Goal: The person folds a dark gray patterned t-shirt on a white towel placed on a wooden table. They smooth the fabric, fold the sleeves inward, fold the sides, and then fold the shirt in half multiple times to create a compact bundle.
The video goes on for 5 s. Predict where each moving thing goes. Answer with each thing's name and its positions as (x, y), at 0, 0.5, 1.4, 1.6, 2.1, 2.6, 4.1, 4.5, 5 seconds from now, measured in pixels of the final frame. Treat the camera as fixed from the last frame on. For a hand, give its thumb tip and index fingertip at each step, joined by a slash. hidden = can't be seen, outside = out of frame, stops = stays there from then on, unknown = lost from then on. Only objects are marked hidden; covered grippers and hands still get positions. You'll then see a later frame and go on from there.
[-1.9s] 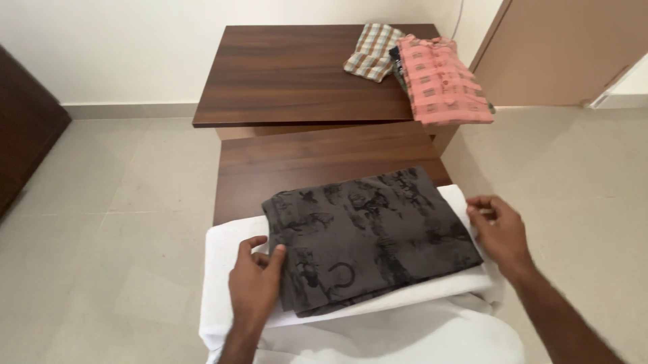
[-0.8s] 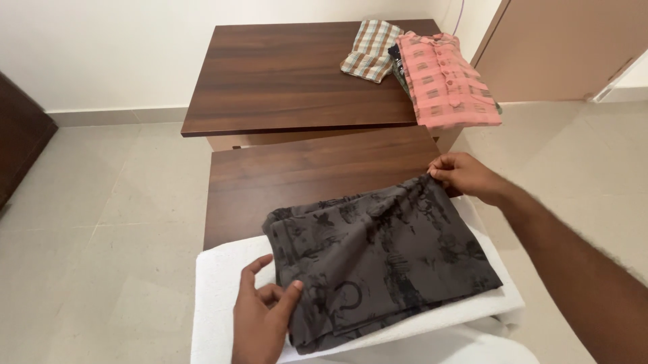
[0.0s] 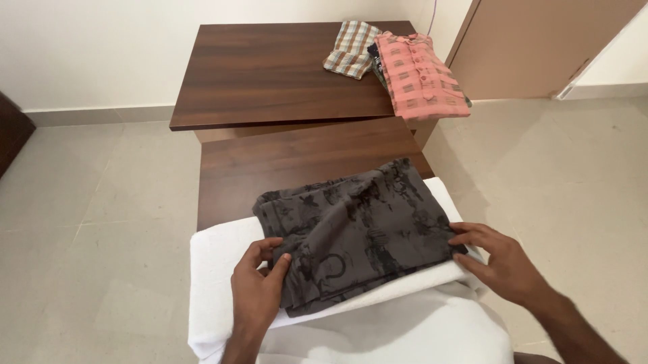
left hand: (286, 257)/(276, 241) (286, 264)/(275, 248) (269, 195)/(265, 194) (272, 198)/(268, 186) (328, 220)/(291, 189) (310, 223)/(267, 198) (349, 279)/(318, 227) (330, 306)/(277, 234) (331, 207)/(310, 182)
right hand: (452, 261)/(449, 242) (477, 248)/(476, 249) (404, 230)/(406, 195) (401, 227)/(405, 191) (375, 194)/(380, 167) (396, 180)/(412, 154) (395, 245)/(408, 204) (433, 220)/(453, 193) (366, 197)/(364, 171)

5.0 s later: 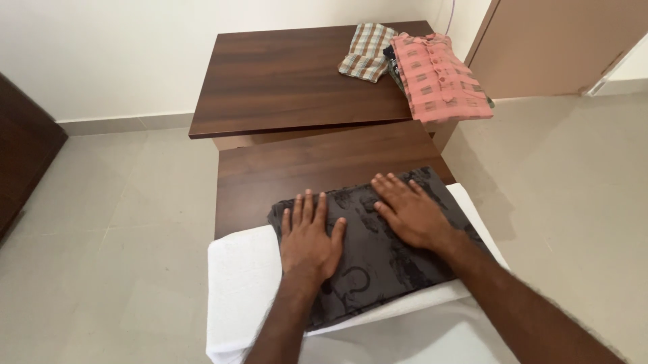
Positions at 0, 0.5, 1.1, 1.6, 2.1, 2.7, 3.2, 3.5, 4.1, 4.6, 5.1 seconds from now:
dark gray patterned t-shirt: (373, 247) (373, 243) (373, 243) (374, 242) (374, 243) (374, 245) (374, 245) (372, 232) (362, 239) stops
left hand: (342, 219)/(321, 192) (304, 214)/(270, 191) (337, 222)/(310, 197) (364, 238)/(340, 203) (342, 259)/(310, 223) (297, 223)/(249, 215) (290, 207)/(280, 202) (279, 187)/(281, 184) (268, 332)/(285, 317) (345, 240)/(332, 206) (300, 216)/(278, 194)
right hand: (378, 207)/(376, 180) (408, 188)/(423, 163) (400, 213)/(407, 182) (391, 236)/(400, 199) (424, 229)/(447, 194) (428, 200)/(447, 185) (427, 190)/(435, 185) (441, 176)/(435, 171) (500, 239)/(505, 245) (380, 235)/(381, 199) (409, 202)/(420, 175)

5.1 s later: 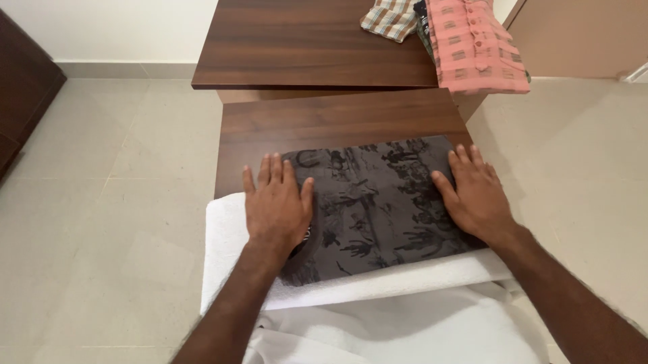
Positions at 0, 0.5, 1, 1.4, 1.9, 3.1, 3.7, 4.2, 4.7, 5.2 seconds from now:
left hand: (314, 182)/(292, 156) (273, 155)/(264, 157) (276, 145)/(270, 157) (277, 145)/(274, 157) (269, 142)/(262, 148) (260, 145)/(252, 156) (270, 149)/(266, 159) (300, 164)/(297, 156) (314, 204)/(281, 143) (355, 182)/(341, 148)
right hand: (432, 178)/(448, 150) (405, 167)/(411, 140) (405, 167)/(409, 142) (403, 166)/(409, 144) (404, 167)/(409, 145) (396, 181)/(401, 149) (270, 288)/(268, 275) (352, 193)/(349, 176) (425, 173)/(436, 144) (385, 179)/(386, 146)

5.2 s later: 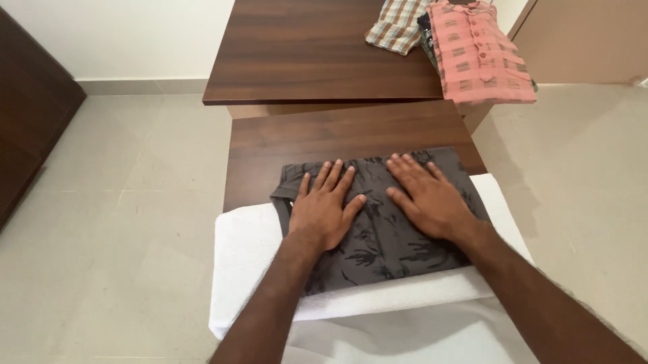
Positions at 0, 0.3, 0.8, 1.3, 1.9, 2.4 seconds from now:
dark gray patterned t-shirt: (383, 220) (385, 225) (390, 223) (387, 218) (392, 215) (399, 210)
left hand: (363, 197)/(349, 164) (349, 197)/(330, 165) (380, 250)/(358, 207) (314, 242)/(286, 208) (436, 341)/(433, 333) (503, 308)/(499, 286)
right hand: (394, 193)/(393, 161) (428, 184)/(439, 155) (422, 233)/(429, 192) (464, 219)/(482, 184) (466, 182)/(472, 190) (474, 177)/(465, 184)

